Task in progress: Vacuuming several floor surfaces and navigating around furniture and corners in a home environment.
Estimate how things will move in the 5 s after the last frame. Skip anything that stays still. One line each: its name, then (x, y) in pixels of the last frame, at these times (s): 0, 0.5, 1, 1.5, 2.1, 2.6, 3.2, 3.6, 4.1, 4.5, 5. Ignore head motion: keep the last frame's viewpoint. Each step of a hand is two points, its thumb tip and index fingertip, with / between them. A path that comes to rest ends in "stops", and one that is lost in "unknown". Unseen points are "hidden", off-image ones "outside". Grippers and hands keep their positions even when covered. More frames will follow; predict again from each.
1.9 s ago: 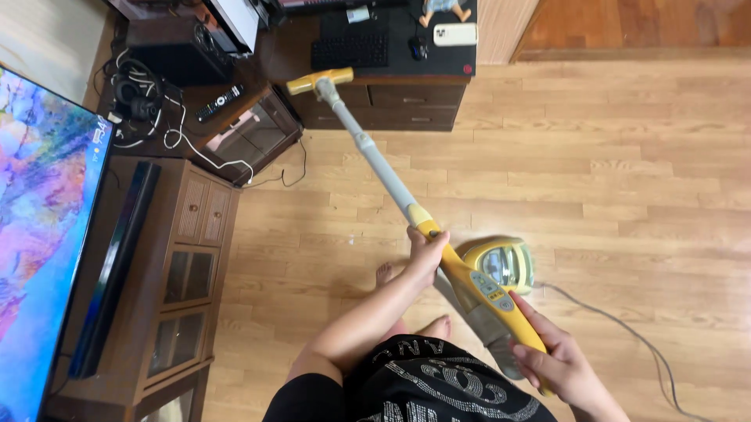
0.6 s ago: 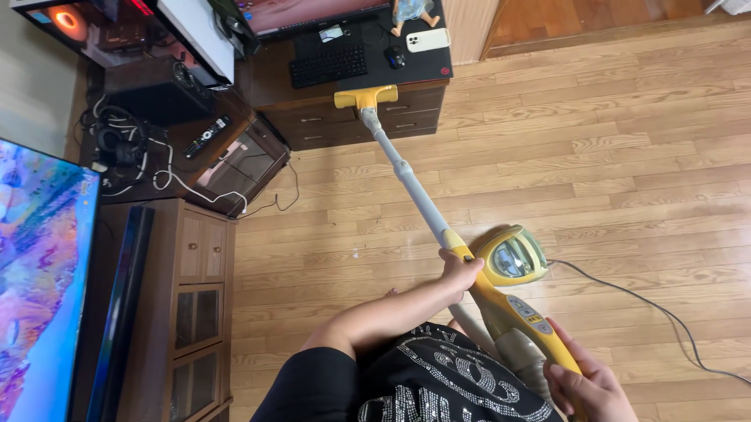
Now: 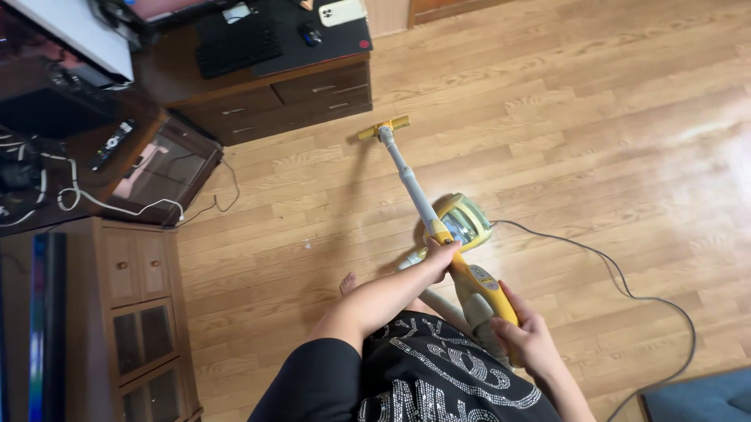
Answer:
yellow and grey vacuum cleaner: (432, 220) (427, 200) (411, 137) (414, 140) (360, 216) (324, 278) (378, 317) (354, 334) (312, 327) (400, 306) (388, 158)
left hand: (460, 242)/(435, 237) (468, 258)/(468, 266) (405, 177)/(417, 192) (374, 183)/(373, 179) (348, 279)/(347, 267) (293, 358)/(300, 343) (294, 389)/(322, 371) (286, 371)/(293, 366) (215, 381)/(234, 369) (319, 376)/(338, 363) (395, 214)/(395, 212)
right hand: (494, 324)/(499, 284) (452, 271)/(459, 253) (411, 190)/(436, 173) (420, 203)/(436, 185) (309, 286)/(342, 275) (243, 374)/(284, 357) (247, 381)/(282, 388) (248, 349)/(275, 357) (178, 358)/(210, 373) (269, 359)/(309, 369) (358, 231)/(387, 211)

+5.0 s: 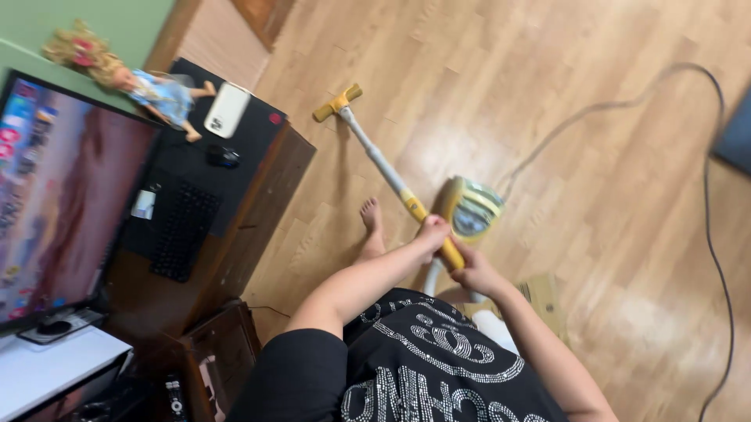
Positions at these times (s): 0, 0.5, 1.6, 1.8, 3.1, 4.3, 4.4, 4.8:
yellow and grey vacuum cleaner: (401, 191) (350, 108) outside outside outside outside outside outside
left hand: (451, 226)/(447, 223) (399, 150)/(385, 146) (394, 22)/(384, 36) outside/(360, 8) outside outside outside outside
right hand: (454, 276)/(450, 235) (402, 175)/(391, 141) (410, 17)/outside outside outside outside outside outside

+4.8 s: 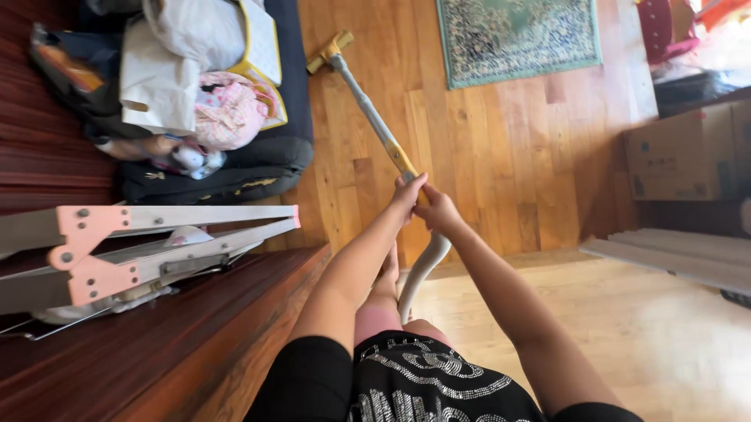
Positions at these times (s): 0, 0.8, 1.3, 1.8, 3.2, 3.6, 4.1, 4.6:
yellow and grey vacuum cleaner: (387, 141) (466, 302) (448, 402) outside (520, 352) (541, 316) (556, 279) (597, 300)
left hand: (425, 173)/(414, 174) (504, 367)/(476, 335) outside outside outside/(504, 389) (507, 380)/(502, 348) (541, 365)/(536, 315) (564, 368)/(563, 332)
right hand: (413, 208)/(414, 192) (485, 413)/(487, 395) outside outside outside (497, 391)/(507, 379) (535, 362)/(533, 359) (576, 361)/(579, 359)

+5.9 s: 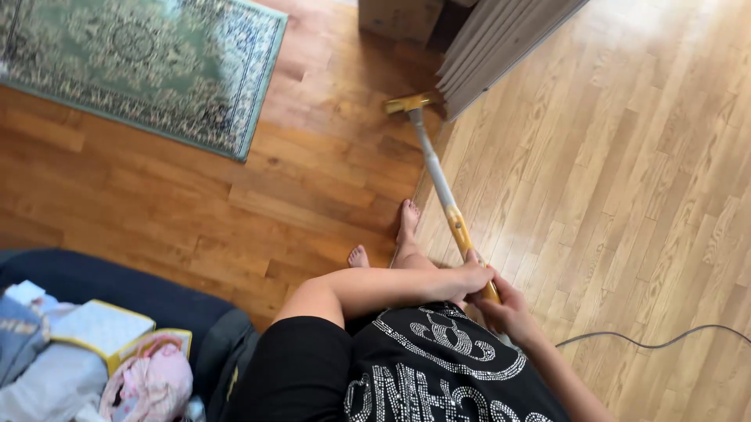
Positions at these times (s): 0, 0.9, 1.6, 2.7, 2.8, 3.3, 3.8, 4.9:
yellow and grey vacuum cleaner: (448, 205) (377, 177) (409, 261) (283, 254) (286, 246) (302, 257) (320, 239) (221, 220)
left hand: (494, 270)/(467, 252) (386, 273)/(369, 265) (483, 303)/(482, 288) (348, 201)/(335, 197) (349, 188)/(332, 180) (336, 188)/(324, 190) (350, 161)/(333, 167) (269, 156)/(253, 124)
right hand: (480, 301)/(480, 268) (403, 230)/(406, 204) (504, 329)/(472, 308) (367, 201)/(332, 206) (357, 186)/(328, 190) (348, 178)/(326, 200) (359, 164)/(339, 175) (268, 141)/(265, 137)

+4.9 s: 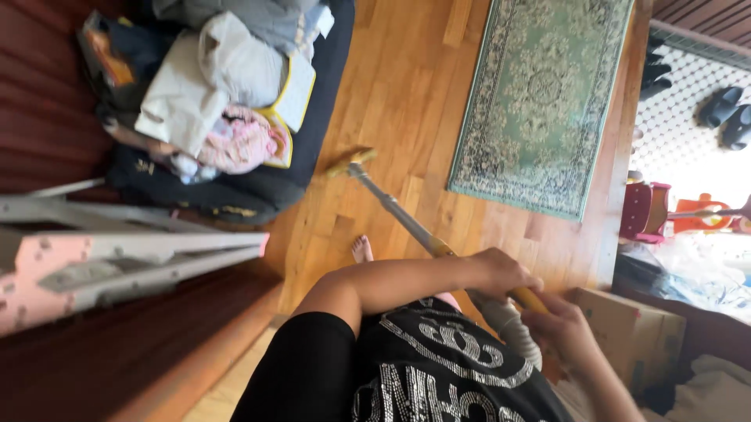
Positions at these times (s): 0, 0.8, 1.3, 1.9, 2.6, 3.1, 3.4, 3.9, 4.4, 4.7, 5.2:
yellow and grey vacuum cleaner: (432, 243) (410, 53) outside outside (427, 19) (426, 91) (446, 49) outside outside (453, 30) (435, 143)
left hand: (506, 304)/(537, 292) (437, 101)/(442, 102) (435, 18)/(438, 20) outside (449, 80)/(454, 83) (421, 172)/(441, 178) (436, 119)/(445, 114) outside (447, 45)/(455, 40) (431, 95)/(439, 93) (386, 215)/(418, 226)
right hand: (527, 314)/(522, 296) (430, 112)/(437, 104) (431, 15)/(438, 12) outside (442, 80)/(454, 78) (420, 184)/(438, 185) (426, 114)/(443, 115) outside (439, 36)/(446, 39) (427, 83)/(434, 86) (385, 245)/(398, 240)

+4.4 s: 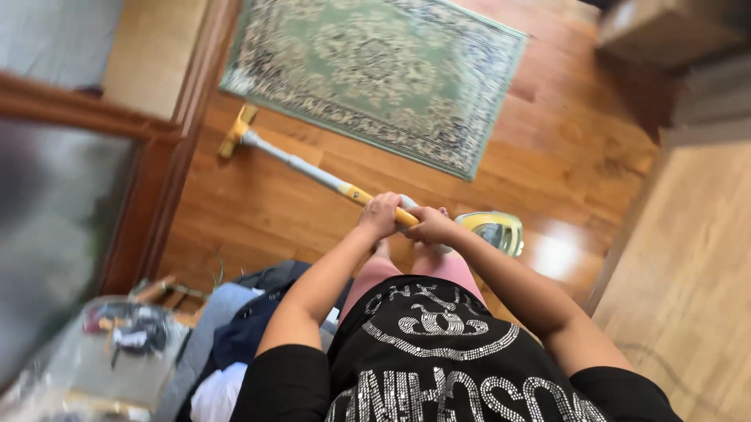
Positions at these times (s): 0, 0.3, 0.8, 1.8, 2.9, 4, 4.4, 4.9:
yellow and grey vacuum cleaner: (340, 188) (383, 205) (520, 250) (418, 82) (514, 211) (376, 9) (467, 10) outside
left hand: (401, 215)/(399, 208) (446, 233)/(446, 225) (621, 330)/(634, 298) (466, 112)/(465, 112) (634, 211)/(628, 199) (428, 32)/(417, 40) (561, 30)/(563, 31) outside
right hand: (409, 234)/(401, 220) (455, 250)/(446, 235) (651, 335)/(628, 308) (478, 142)/(470, 116) (651, 221)/(627, 199) (440, 64)/(428, 40) (583, 50)/(564, 42) outside

